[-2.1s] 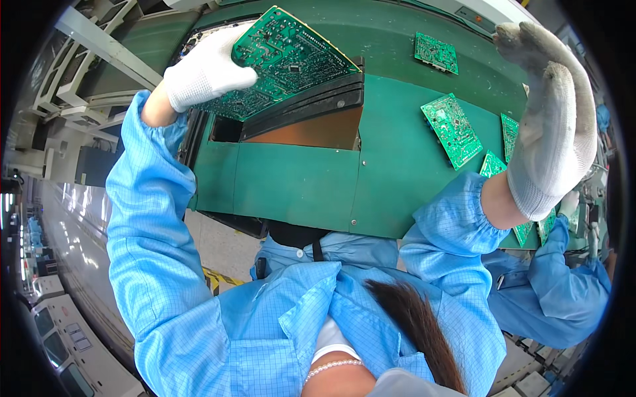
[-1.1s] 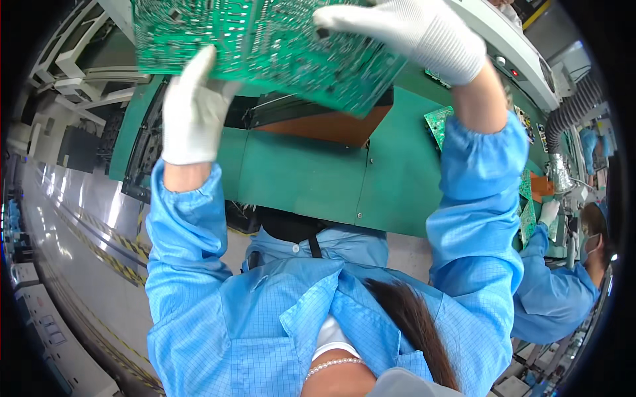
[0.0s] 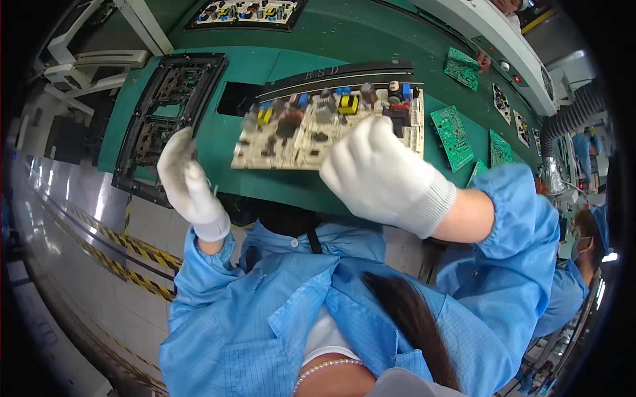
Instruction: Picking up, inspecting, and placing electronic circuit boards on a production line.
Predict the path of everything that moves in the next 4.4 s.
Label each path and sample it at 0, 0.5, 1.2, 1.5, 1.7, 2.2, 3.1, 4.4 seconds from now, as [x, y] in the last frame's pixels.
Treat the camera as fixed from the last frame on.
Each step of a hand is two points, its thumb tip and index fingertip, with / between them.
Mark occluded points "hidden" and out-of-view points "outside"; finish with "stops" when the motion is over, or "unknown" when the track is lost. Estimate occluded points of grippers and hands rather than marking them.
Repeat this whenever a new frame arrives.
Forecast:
green and cream circuit board: [275, 134] [339, 80] [358, 17] [358, 23] stops
green and cream circuit board: [370, 114] [421, 65] [413, 47] [419, 55] [428, 54] stops
green and cream circuit board: [221, 12] [221, 12] [221, 12] [221, 12] [221, 12] [221, 12] [233, 3] [138, 152]
green and cream circuit board: [269, 11] [269, 11] [269, 11] [269, 11] [269, 11] [269, 11] [292, 10] [170, 86]
black carrier tray: [245, 13] [245, 13] [245, 13] [245, 13] [245, 13] [262, 11] outside [154, 122]
left hand: [197, 159]/[187, 133] [292, 107]/[299, 64] [347, 8]/[342, 16] [330, 1]/[313, 2] outside/[234, 1] [195, 26]/[191, 26] outside/[196, 4] [132, 182]/[144, 182]
right hand: [354, 157]/[346, 135] [454, 94]/[449, 64] [425, 37]/[426, 46] [429, 43]/[440, 46] [412, 34]/[411, 31] [354, 106]/[351, 73] [346, 90]/[354, 78] [350, 84]/[353, 71]

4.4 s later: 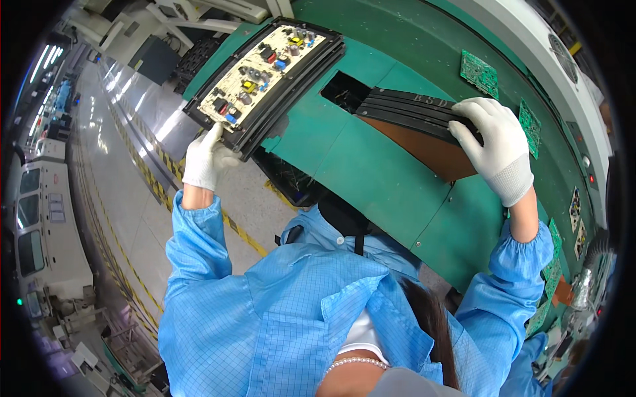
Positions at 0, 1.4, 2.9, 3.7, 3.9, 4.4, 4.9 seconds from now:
green and cream circuit board: [235, 97] [247, 102] stops
black carrier tray: [261, 77] [251, 85] [270, 82] [274, 83] stops
left hand: [216, 121]/[227, 126] [196, 125]/[188, 119] [205, 92]/[205, 84] [281, 28]/[270, 21] [287, 24]/[276, 22] [283, 44]/[277, 41] [288, 66]/[284, 59]
right hand: [456, 125]/[463, 114] [294, 94]/[293, 66] [310, 23]/[322, 18] [304, 20]/[322, 20] [305, 6]/[324, 7] [338, 12]/[340, 12] [431, 20]/[412, 14]

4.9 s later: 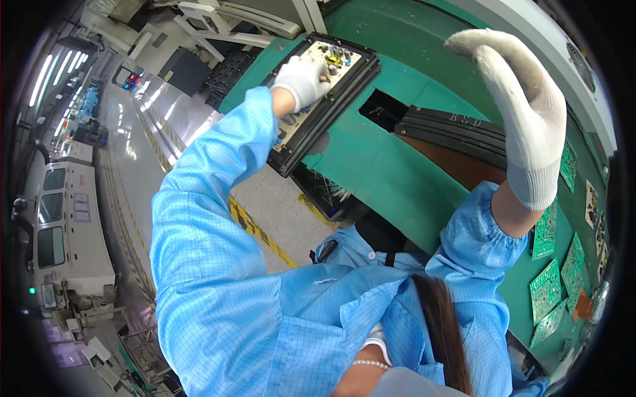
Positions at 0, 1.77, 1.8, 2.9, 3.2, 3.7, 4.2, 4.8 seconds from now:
green and cream circuit board: [290, 119] [296, 138] [292, 135] [419, 85] [401, 134] [408, 65] [486, 89] [411, 107]
green and cream circuit board: [333, 62] [358, 99] [355, 96] [508, 105] [463, 147] [478, 173] [545, 95] [491, 104]
left hand: [326, 83]/[321, 76] [332, 111]/[337, 89] [326, 106]/[332, 83] [307, 175]/[317, 166] [306, 174]/[316, 165] [411, 175]/[421, 137] [459, 121]/[454, 83] [453, 132]/[448, 109]
right hand: [477, 53]/[457, 44] [363, 94]/[357, 79] [367, 92]/[358, 75] [490, 89]/[506, 75] [482, 156]/[485, 145] [506, 172]/[502, 162] [578, 227]/[582, 181] [595, 259]/[603, 222]

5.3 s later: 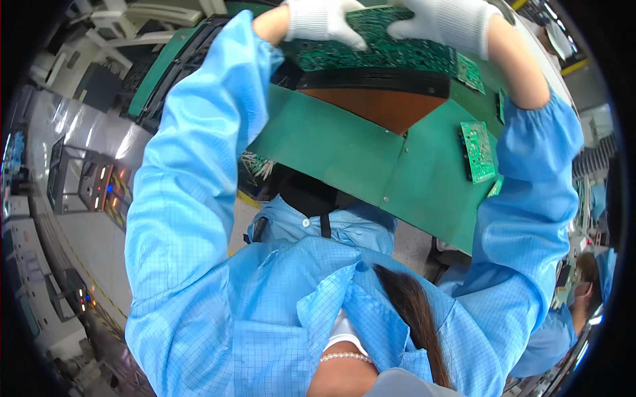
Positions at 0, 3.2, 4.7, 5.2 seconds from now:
green and cream circuit board: [328, 50] outside outside outside
green and cream circuit board: [412, 45] [527, 61] [526, 80] [506, 58]
black carrier tray: [222, 61] [222, 61] [197, 81] [119, 260]
black carrier tray: [187, 65] [187, 65] [187, 77] [108, 258]
left hand: [363, 56]/[369, 41] [122, 273]/[126, 266] [150, 124]/[155, 123] [119, 291]/[120, 286]
right hand: [413, 40]/[416, 23] [573, 98]/[562, 55] [560, 96]/[551, 63] unknown

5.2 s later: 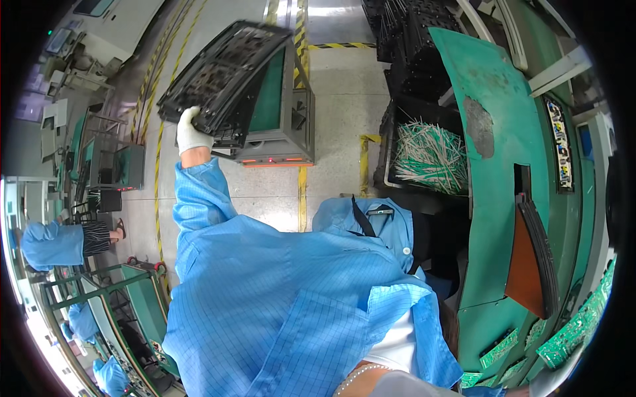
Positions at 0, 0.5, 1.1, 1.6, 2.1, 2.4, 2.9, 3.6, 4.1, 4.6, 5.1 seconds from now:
green and cream circuit board: hidden [602, 264] hidden [584, 204] [568, 240] [568, 241] [563, 248] stops
green and cream circuit board: [559, 346] [568, 326] [592, 304] [559, 288] [549, 283] [556, 291] [561, 293] stops
black carrier tray: [227, 89] [271, 58] stops
black carrier tray: [221, 75] [275, 53] stops
black carrier tray: [560, 144] [560, 144] [560, 144] [560, 144] [560, 144] [560, 144] [560, 144] [560, 166] [564, 152] [544, 143] [484, 115]
cream double circuit board panel: [561, 144] [561, 144] [561, 144] [561, 144] [561, 144] [561, 144] [561, 144] [561, 165] [564, 150] [545, 141] [486, 113]
left hand: [194, 108]/[199, 105] [190, 124]/[183, 127] [594, 185]/[602, 163] [581, 184]/[580, 177] [574, 229]/[562, 235] [566, 235]/[549, 228] [541, 102]/[536, 98] [543, 101]/[540, 97] [548, 93]/[542, 76] [502, 85]/[490, 67] [425, 105]/[418, 97]

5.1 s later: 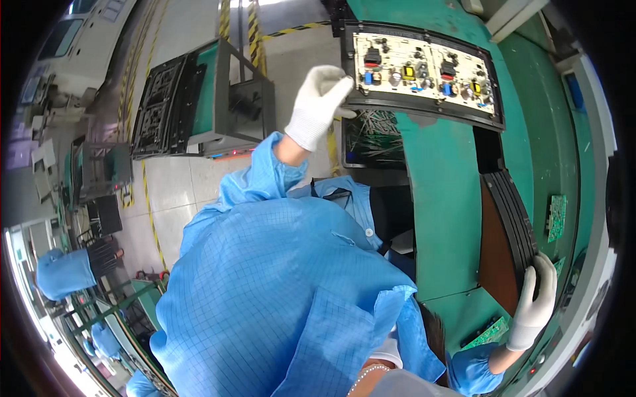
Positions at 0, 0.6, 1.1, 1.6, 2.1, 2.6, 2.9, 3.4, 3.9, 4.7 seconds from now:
left hand: [341, 84]/[336, 74] [222, 106]/[226, 109] [258, 60]/[266, 56] [347, 133]/[346, 100] [326, 66]/[312, 42] [336, 49]/[326, 24] [337, 32]/[326, 8] [383, 25]/[374, 4] [423, 33]/[409, 23] [455, 100]/[456, 83]
right hand: [535, 271]/[539, 259] [536, 270]/[540, 260] [534, 277]/[539, 265] [529, 283]/[535, 271] [529, 284]/[535, 273] [531, 285]/[536, 275] stops

